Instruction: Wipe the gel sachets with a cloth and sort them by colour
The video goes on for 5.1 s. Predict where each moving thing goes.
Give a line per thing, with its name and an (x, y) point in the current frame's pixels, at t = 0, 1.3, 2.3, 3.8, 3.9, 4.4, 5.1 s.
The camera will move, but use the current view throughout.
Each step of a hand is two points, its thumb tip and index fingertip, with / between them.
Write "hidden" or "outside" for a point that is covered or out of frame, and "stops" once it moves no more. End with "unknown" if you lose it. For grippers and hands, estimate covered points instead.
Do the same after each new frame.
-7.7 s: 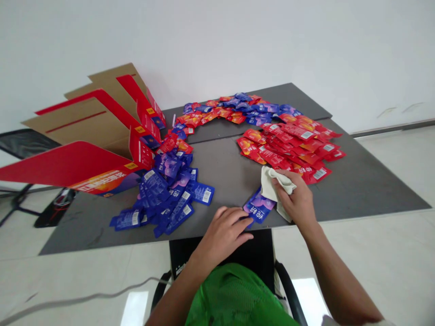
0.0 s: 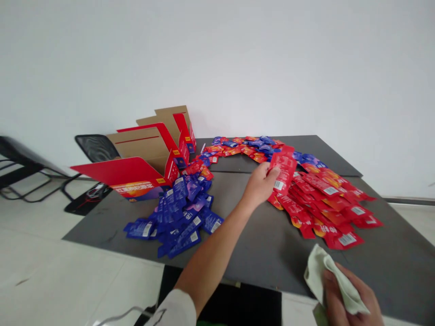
red gel sachet: (283, 170) (238, 239) (231, 238) (241, 243) (241, 242) (232, 244) (226, 255)
left hand: (278, 166)/(278, 172) (241, 226)/(241, 222) (232, 233)/(233, 229) (239, 256)/(230, 285) (238, 256)/(229, 286) (235, 251)/(231, 289) (223, 239)/(226, 265)

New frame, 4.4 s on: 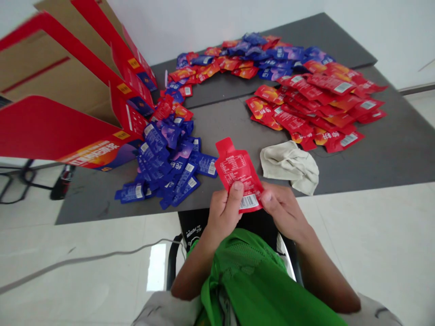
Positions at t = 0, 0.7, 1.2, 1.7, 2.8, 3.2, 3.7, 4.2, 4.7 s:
off-white cloth: (290, 165) (290, 165) (290, 165) (290, 165) (279, 164) (275, 165) (237, 167) (234, 186) (237, 160)
red gel sachet: (239, 178) (233, 192) (235, 196) (249, 189) (251, 177) (245, 182) stops
left hand: (240, 183)/(241, 214) (224, 176)/(232, 197) (227, 180)/(231, 204) (252, 162)/(241, 183) (259, 212)/(261, 196) (255, 212)/(262, 202) (253, 208)/(259, 203) stops
right hand: (258, 192)/(257, 209) (255, 191)/(259, 214) (254, 192)/(259, 208) (293, 179)/(297, 179) (269, 165)/(274, 150) (272, 165)/(272, 151) (246, 174)/(235, 166) (248, 192)/(236, 183) (251, 169)/(237, 158)

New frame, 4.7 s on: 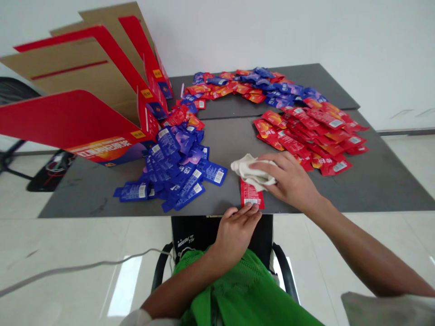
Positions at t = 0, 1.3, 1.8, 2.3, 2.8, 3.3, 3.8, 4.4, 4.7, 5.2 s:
off-white cloth: (253, 171) (274, 156) (309, 203) (310, 202) (319, 195) (270, 179) (264, 197) (263, 198) (268, 163) (267, 181)
red gel sachet: (252, 192) (252, 192) (256, 193) (269, 180) (277, 195) (273, 193) stops
left hand: (256, 221)/(261, 215) (262, 211)/(261, 210) (260, 184)/(250, 169) (269, 176)/(270, 175) (263, 224)/(267, 214) (263, 225)/(270, 217) stops
right hand: (257, 182)/(247, 170) (272, 161)/(270, 146) (297, 199)/(301, 189) (296, 198)/(299, 189) (306, 190)/(310, 179) (269, 187)/(258, 178) (268, 201)/(256, 193) (269, 203)/(256, 195) (272, 169)/(262, 159) (269, 190)/(258, 180)

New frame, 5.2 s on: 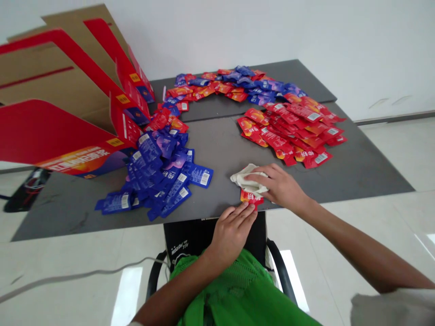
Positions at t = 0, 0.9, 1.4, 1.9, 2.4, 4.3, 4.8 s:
off-white cloth: (249, 179) (297, 178) (296, 180) (295, 180) (296, 181) hidden hidden
red gel sachet: (252, 194) (252, 194) (261, 190) (282, 150) (276, 118) hidden hidden
left hand: (252, 220)/(258, 213) (255, 210)/(257, 194) (261, 207)/(257, 202) (257, 123)/(254, 140) (278, 121)/(273, 126) (217, 95)/(212, 89) unknown
right hand: (255, 187)/(244, 178) (293, 176)/(298, 166) (293, 177)/(297, 166) (294, 177)/(296, 167) (293, 179)/(294, 168) unknown

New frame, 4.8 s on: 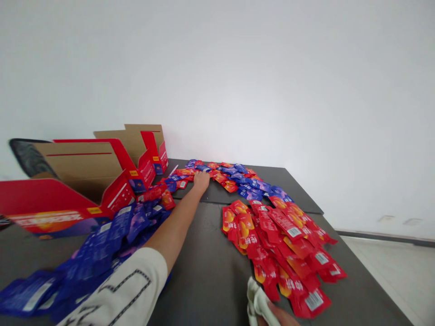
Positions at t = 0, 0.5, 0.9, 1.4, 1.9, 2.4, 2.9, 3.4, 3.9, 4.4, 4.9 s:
off-white cloth: hidden (267, 319) outside outside outside (191, 308) (202, 270) (205, 245) (198, 267) (187, 318) (221, 256)
red gel sachet: hidden (216, 176) (212, 281) (181, 325) (166, 313) stops

